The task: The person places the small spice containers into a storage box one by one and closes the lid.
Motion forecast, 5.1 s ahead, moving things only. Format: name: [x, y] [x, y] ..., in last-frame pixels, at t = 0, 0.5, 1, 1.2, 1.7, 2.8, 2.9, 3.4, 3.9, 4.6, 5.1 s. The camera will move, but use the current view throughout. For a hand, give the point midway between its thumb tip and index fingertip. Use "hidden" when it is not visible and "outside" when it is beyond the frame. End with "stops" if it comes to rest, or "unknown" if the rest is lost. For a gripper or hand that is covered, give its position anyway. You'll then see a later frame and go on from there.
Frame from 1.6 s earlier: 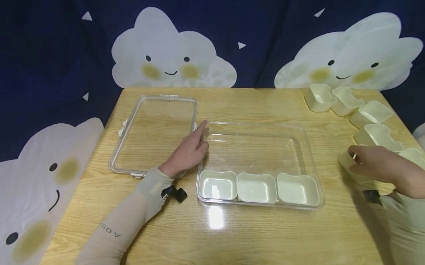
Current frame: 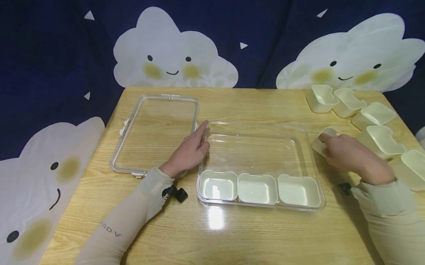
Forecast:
small cream spice container: [328, 144] [324, 144] [327, 136] [328, 135] [337, 129] [308, 142] [304, 145] [294, 155] [293, 162] [290, 165] [290, 165]
right hand: [326, 148] [322, 149] [326, 143] [326, 143] [333, 139] [303, 154] [300, 157] [290, 167] [290, 174] [289, 178] [287, 180]

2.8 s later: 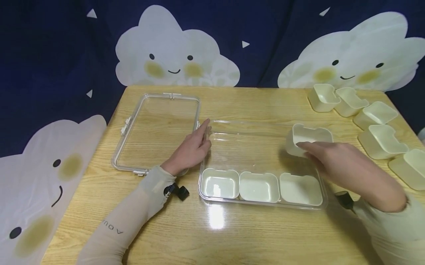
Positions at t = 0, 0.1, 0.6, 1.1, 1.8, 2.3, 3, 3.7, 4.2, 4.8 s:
small cream spice container: [309, 141] [306, 144] [296, 154] [294, 161] [292, 164] stops
right hand: [305, 153] [302, 156] [292, 166] [292, 173] [290, 177] [288, 179] [288, 180] [291, 179] [294, 176] [317, 151]

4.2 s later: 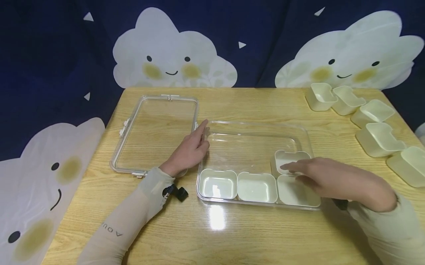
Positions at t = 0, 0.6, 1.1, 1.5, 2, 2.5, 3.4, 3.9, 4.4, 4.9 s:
small cream spice container: [380, 139] [380, 139] [380, 139] hidden hidden hidden [377, 137] [374, 137] [368, 138] [356, 135]
right hand: [292, 175] [315, 149] [332, 135] [346, 129] [358, 128] [363, 128] [364, 140] [366, 141] [364, 140] [356, 133]

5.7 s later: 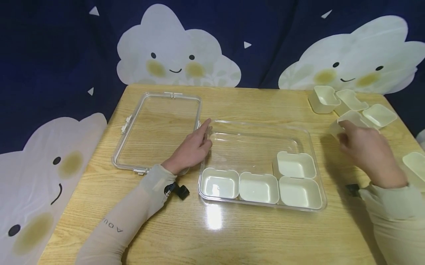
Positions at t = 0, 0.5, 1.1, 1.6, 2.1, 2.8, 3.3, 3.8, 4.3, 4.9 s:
small cream spice container: [352, 127] [341, 123] [321, 124] [301, 130] [296, 135] [293, 140] stops
right hand: [343, 131] [331, 131] [310, 135] [294, 143] [290, 147] [290, 151] stops

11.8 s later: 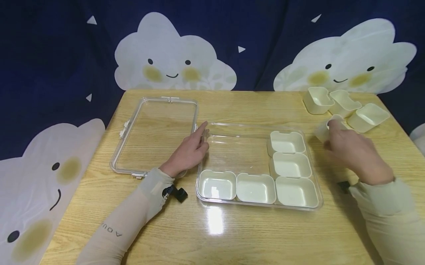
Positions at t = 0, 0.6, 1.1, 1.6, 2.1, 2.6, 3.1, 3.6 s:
small cream spice container: [333, 131] [322, 129] [316, 130] [309, 130] [307, 129] [302, 129] [293, 130] [281, 129]
right hand: [333, 136] [321, 136] [316, 141] [306, 139] [301, 141] [297, 142] [289, 144] [278, 144]

